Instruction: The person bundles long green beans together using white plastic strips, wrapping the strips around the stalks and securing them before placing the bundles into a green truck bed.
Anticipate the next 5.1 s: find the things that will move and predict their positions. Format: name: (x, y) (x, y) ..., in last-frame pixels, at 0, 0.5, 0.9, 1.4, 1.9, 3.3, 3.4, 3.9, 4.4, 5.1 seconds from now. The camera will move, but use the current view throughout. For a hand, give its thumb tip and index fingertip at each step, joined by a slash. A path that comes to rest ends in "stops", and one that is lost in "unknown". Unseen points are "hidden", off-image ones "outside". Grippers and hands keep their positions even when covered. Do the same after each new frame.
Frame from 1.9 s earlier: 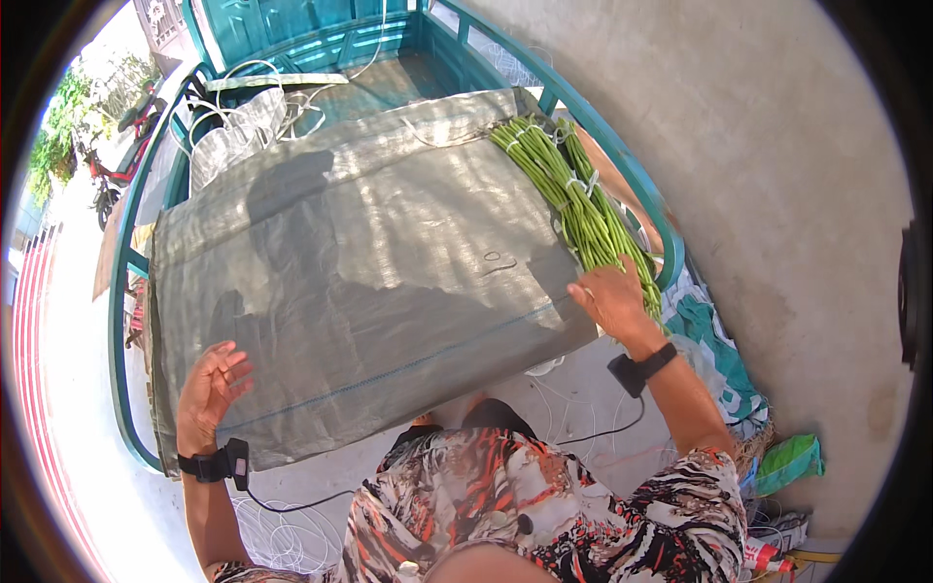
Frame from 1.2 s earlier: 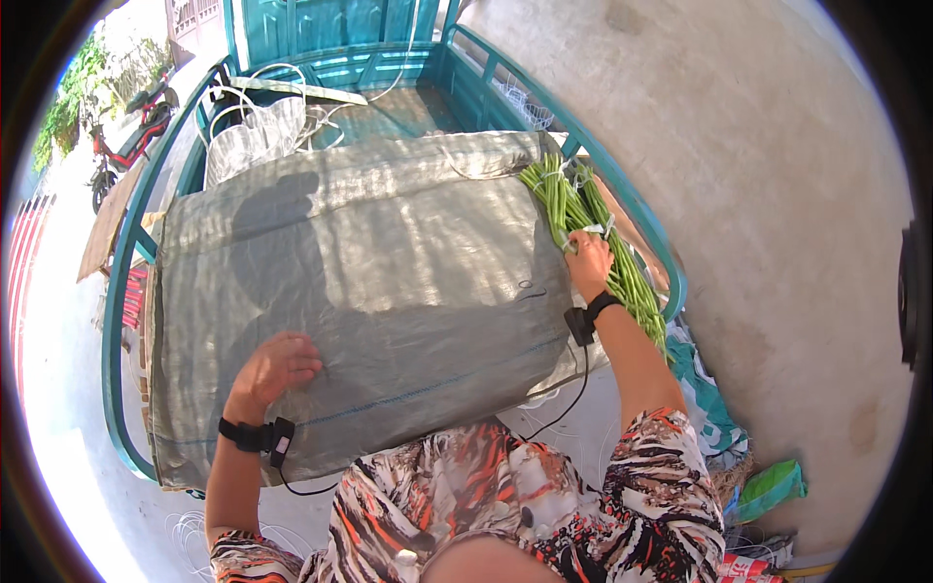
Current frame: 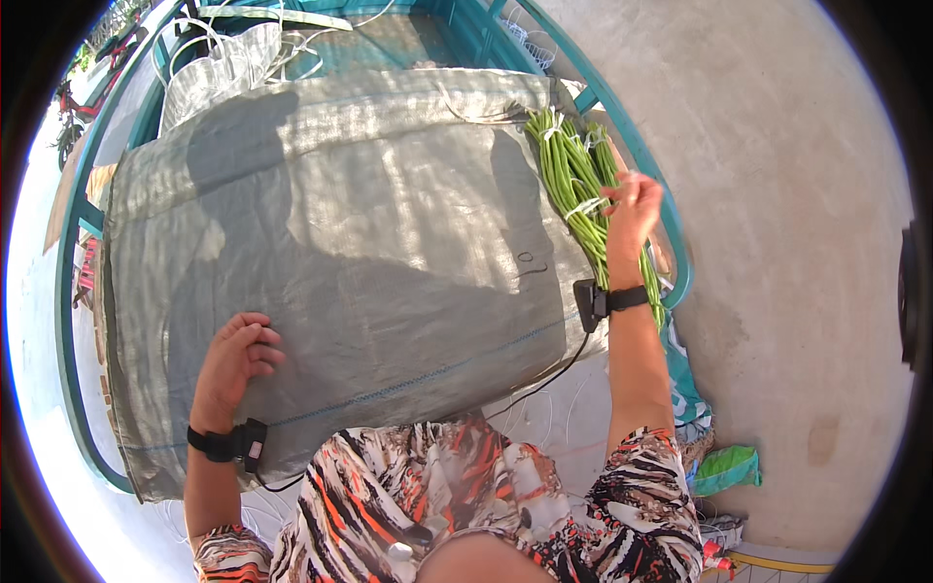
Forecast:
white plastic strip: (588, 207) (571, 227) (508, 297) (508, 297) (508, 297) (513, 294) (509, 293) (548, 302) (552, 304) (591, 270)
white plastic strip: (551, 130) (551, 130) (551, 130) (545, 142) (558, 131) (479, 251) (479, 251) (541, 256) (542, 256) (603, 231)
left hand: (256, 325)/(265, 320) (255, 324)/(265, 321) (260, 325)/(267, 324) (260, 334)/(267, 336) (259, 328)/(267, 330) (306, 242)/(325, 238) (321, 240)/(341, 236) (339, 250)/(360, 245) stops
right hand: (627, 177)/(626, 179) (546, 228)/(549, 230) (544, 172)/(545, 168) (559, 129)/(562, 134) (580, 105)/(576, 105) (556, 217)/(561, 206) (526, 223)/(533, 207) (563, 286)/(573, 286) (566, 262)/(584, 255) (642, 237)/(643, 236)

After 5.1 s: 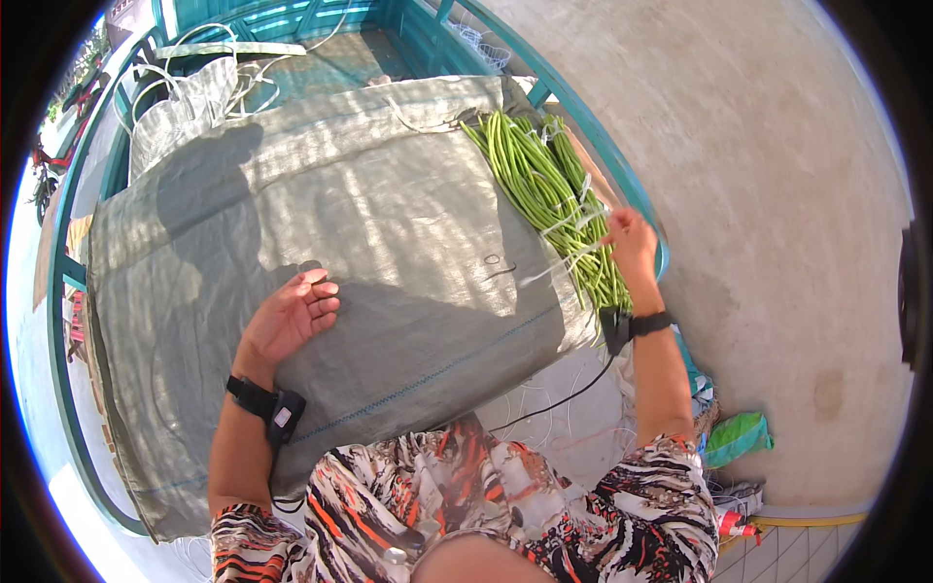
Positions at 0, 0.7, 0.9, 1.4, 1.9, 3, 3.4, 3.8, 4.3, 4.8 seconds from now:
loose bunch of long green beans: (545, 211) (533, 190) (526, 188) (505, 226) (423, 292) (416, 306) (425, 266) (491, 235) (475, 226) (478, 259)
left hand: (309, 283)/(327, 272) (312, 284)/(328, 273) (312, 286)/(327, 275) (313, 284)/(329, 273) (312, 282)/(328, 271) (310, 278)/(328, 270) (314, 278)/(331, 271) (316, 280)/(330, 270) (314, 281)/(333, 271) (247, 321)/(282, 296)
right hand: (610, 222)/(612, 222) (525, 206)/(545, 196) (517, 204)/(543, 194) (496, 231)/(514, 221) (402, 283)/(419, 267) (429, 308)/(451, 271) (426, 272)/(438, 227) (496, 245)/(496, 210) (471, 235)/(475, 222) (326, 339)/(329, 332)

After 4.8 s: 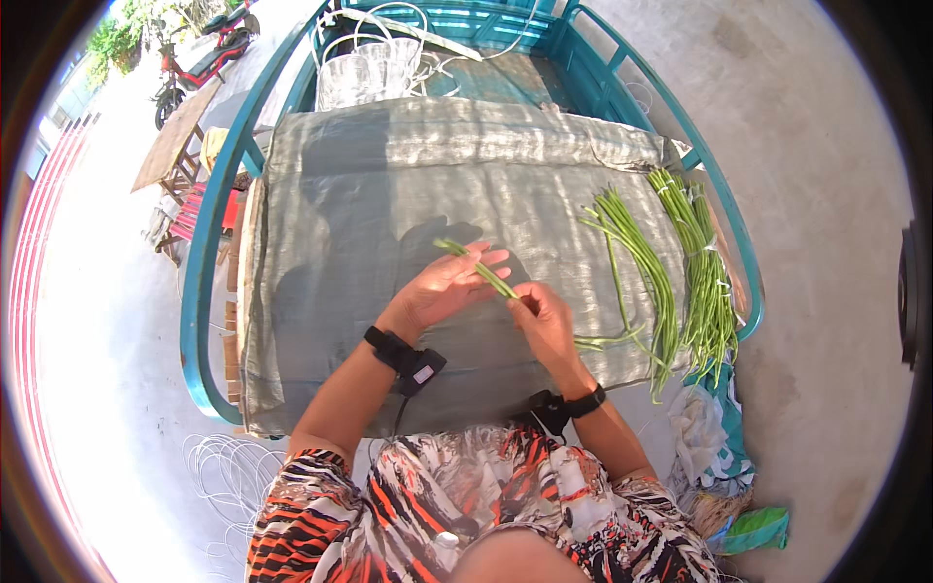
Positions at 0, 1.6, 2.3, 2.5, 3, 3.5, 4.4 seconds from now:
aligned bunch of long green beans: (513, 296) (499, 333) (492, 337) (492, 335) (477, 326) (487, 321) (491, 331)
left hand: (471, 259)/(497, 252) (424, 244)/(436, 255) (427, 251)/(449, 253) (433, 249)/(456, 250) (440, 251)/(464, 249) (429, 251)/(439, 269) (431, 253)/(443, 262)
right hand: (518, 300)/(520, 295) (636, 341)/(638, 342) (603, 250)/(608, 238) (567, 255)/(571, 251) (456, 289)/(460, 277) (464, 299)/(468, 293) (607, 240)/(616, 226)

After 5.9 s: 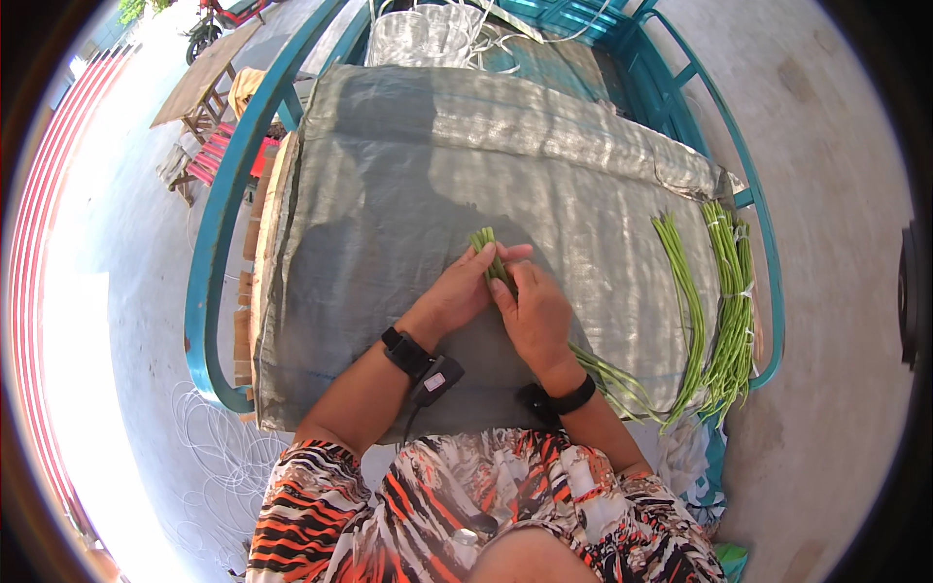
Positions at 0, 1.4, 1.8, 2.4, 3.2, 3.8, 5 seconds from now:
left hand: (492, 243)/(510, 254) (459, 229)/(472, 255) (461, 228)/(488, 239) (467, 233)/(494, 238) (481, 237)/(508, 236) (470, 232)/(481, 257) (480, 233)/(492, 250)
right hand: (500, 284)/(512, 276) (677, 384)/(681, 380) (678, 289)/(685, 280) (650, 270)/(656, 264) (500, 286)/(504, 276) (514, 314)/(527, 292) (629, 282)/(633, 276)

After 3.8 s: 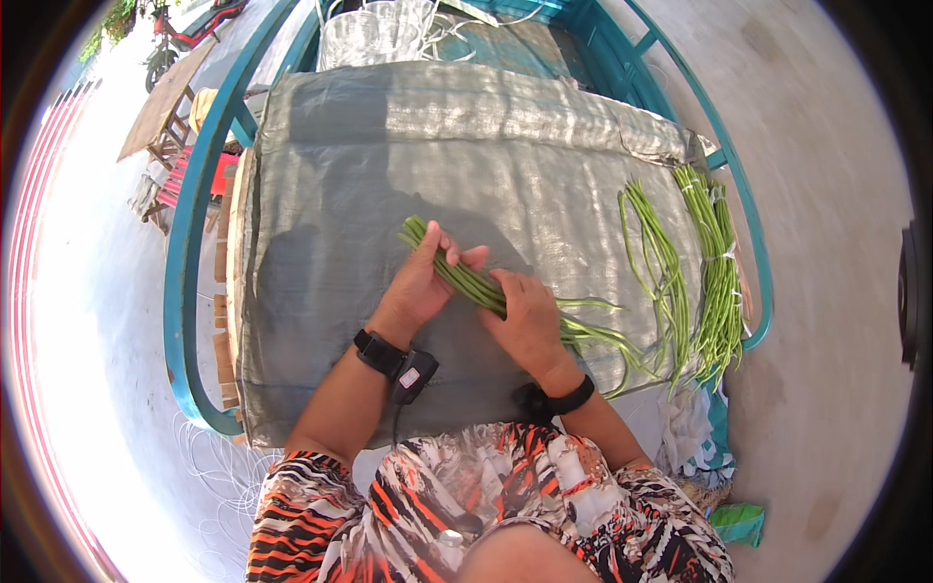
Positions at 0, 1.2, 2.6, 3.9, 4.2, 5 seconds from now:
loose bunch of long green beans: (669, 270) (669, 270) (669, 270) (661, 253) (661, 252) (668, 271)
left hand: (434, 224)/(448, 247) (444, 223)/(459, 239) (439, 224)/(450, 244) (425, 224)/(439, 239) (429, 223)/(444, 239) (436, 223)/(462, 224)
right hand: (488, 301)/(499, 277) (605, 255)/(610, 248) (499, 301)/(501, 288) (661, 251)/(664, 252) (666, 237)/(667, 239) (521, 265)/(514, 251)

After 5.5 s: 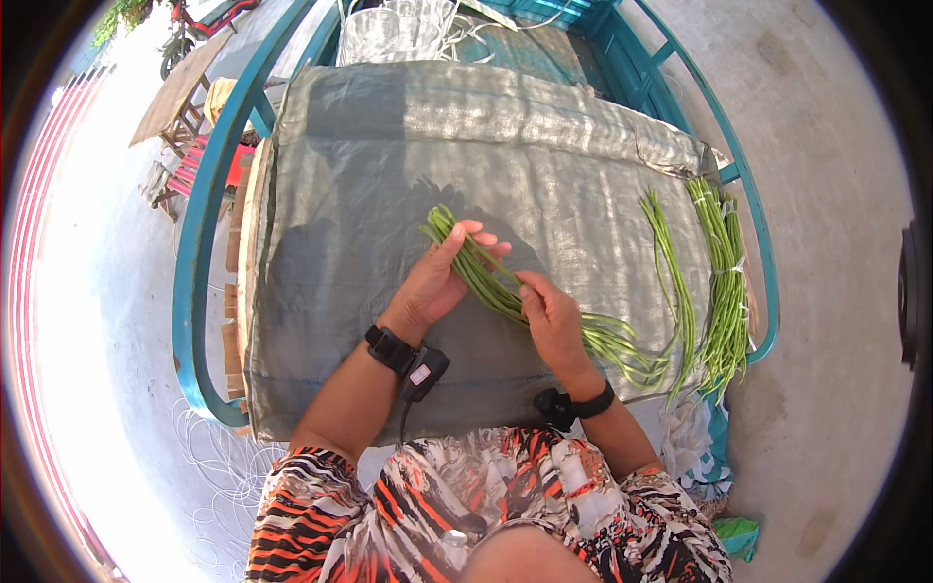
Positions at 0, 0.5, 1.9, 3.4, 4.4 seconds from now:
loose bunch of long green beans: (675, 280) (675, 280) (663, 263) (674, 285) (674, 285)
aligned bunch of long green beans: (513, 308) (528, 306) (525, 314) (521, 308) (530, 316)
left hand: (456, 226)/(480, 224) (454, 222)/(465, 239) (455, 222)/(464, 235) (468, 224)/(477, 232) (469, 225)/(467, 242)
right hand: (525, 292)/(519, 280) (549, 301)/(548, 293) (664, 265)/(673, 265) (515, 294)/(521, 286) (553, 325)/(559, 322)

